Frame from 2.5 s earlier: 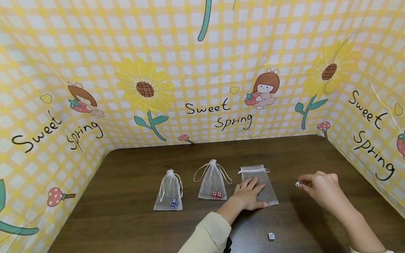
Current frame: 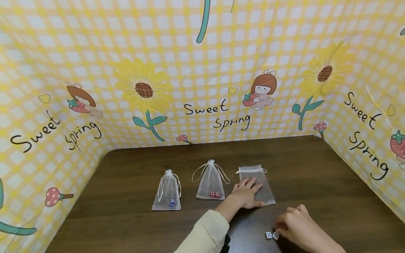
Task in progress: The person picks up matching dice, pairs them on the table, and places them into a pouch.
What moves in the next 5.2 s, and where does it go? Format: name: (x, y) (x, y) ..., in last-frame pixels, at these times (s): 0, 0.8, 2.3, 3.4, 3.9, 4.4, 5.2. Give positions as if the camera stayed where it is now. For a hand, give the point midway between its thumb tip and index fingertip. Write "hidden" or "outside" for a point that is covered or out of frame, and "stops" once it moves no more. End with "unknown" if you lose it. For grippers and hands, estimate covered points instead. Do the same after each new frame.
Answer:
sheer white drawstring pouch: (256, 185) (254, 181) (236, 212) (249, 185) (240, 202) (240, 206) (238, 201)
left hand: (256, 192) (249, 183) (229, 218) (207, 193) (207, 183) (217, 195) (218, 188)
right hand: (267, 229) (269, 202) (238, 202) (253, 183) (246, 196) stops

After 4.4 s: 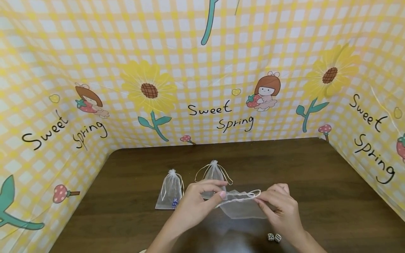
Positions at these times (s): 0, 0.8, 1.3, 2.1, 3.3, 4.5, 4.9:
white die with blue pips: (278, 238) (278, 238) (278, 238) (278, 237) (281, 198) (258, 180) (245, 189)
sheer white drawstring pouch: (242, 205) (240, 201) (232, 191) (225, 192) (227, 198) (232, 209) (232, 208)
left hand: (219, 195) (220, 187) (213, 179) (209, 177) (213, 182) (220, 192) (221, 191)
right hand: (246, 199) (246, 198) (257, 201) (268, 236) (272, 199) (251, 183) (237, 192)

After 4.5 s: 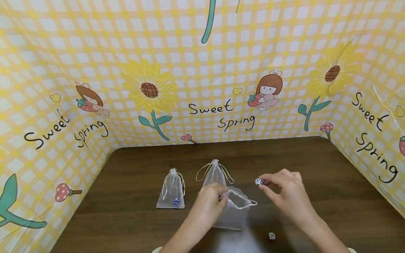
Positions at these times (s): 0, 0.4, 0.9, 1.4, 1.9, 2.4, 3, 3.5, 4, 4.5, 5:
white die with blue pips: (259, 182) (245, 191) (240, 199) (229, 220) (227, 218) stops
white die with blue pips: (272, 236) (272, 236) (272, 236) (272, 236) (272, 236) (272, 236) (271, 236) (275, 227) (279, 208) (278, 194) (276, 185)
right hand: (251, 184) (238, 193) (232, 197) (246, 193) (258, 214) (260, 229) (261, 235) (264, 226) (269, 208) (268, 193) (265, 184)

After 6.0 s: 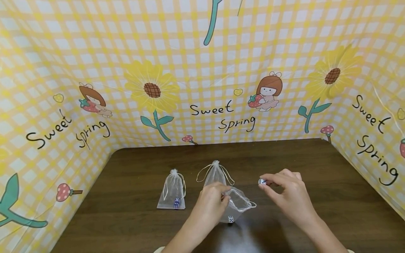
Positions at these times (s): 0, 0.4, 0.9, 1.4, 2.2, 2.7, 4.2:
white die with blue pips: (262, 182) (253, 187) (244, 193) hidden hidden hidden hidden
sheer white drawstring pouch: (235, 206) (237, 205) (236, 205) (236, 201) (232, 196) (231, 196) (241, 194)
left hand: (223, 191) (225, 191) (227, 190) (226, 188) (220, 181) (221, 181) (213, 181)
right hand: (252, 183) (242, 188) (232, 195) (238, 191) (243, 192) (237, 194) (259, 179)

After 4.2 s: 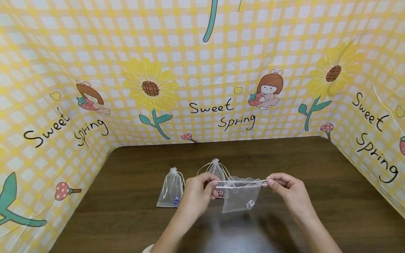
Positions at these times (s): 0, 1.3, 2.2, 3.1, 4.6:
sheer white drawstring pouch: (240, 195) (240, 190) (245, 190) (249, 182) (254, 173)
left hand: (212, 182) (208, 178) (206, 177) (205, 173) (215, 160)
right hand: (259, 179) (267, 175) (282, 170) (293, 165) (273, 157)

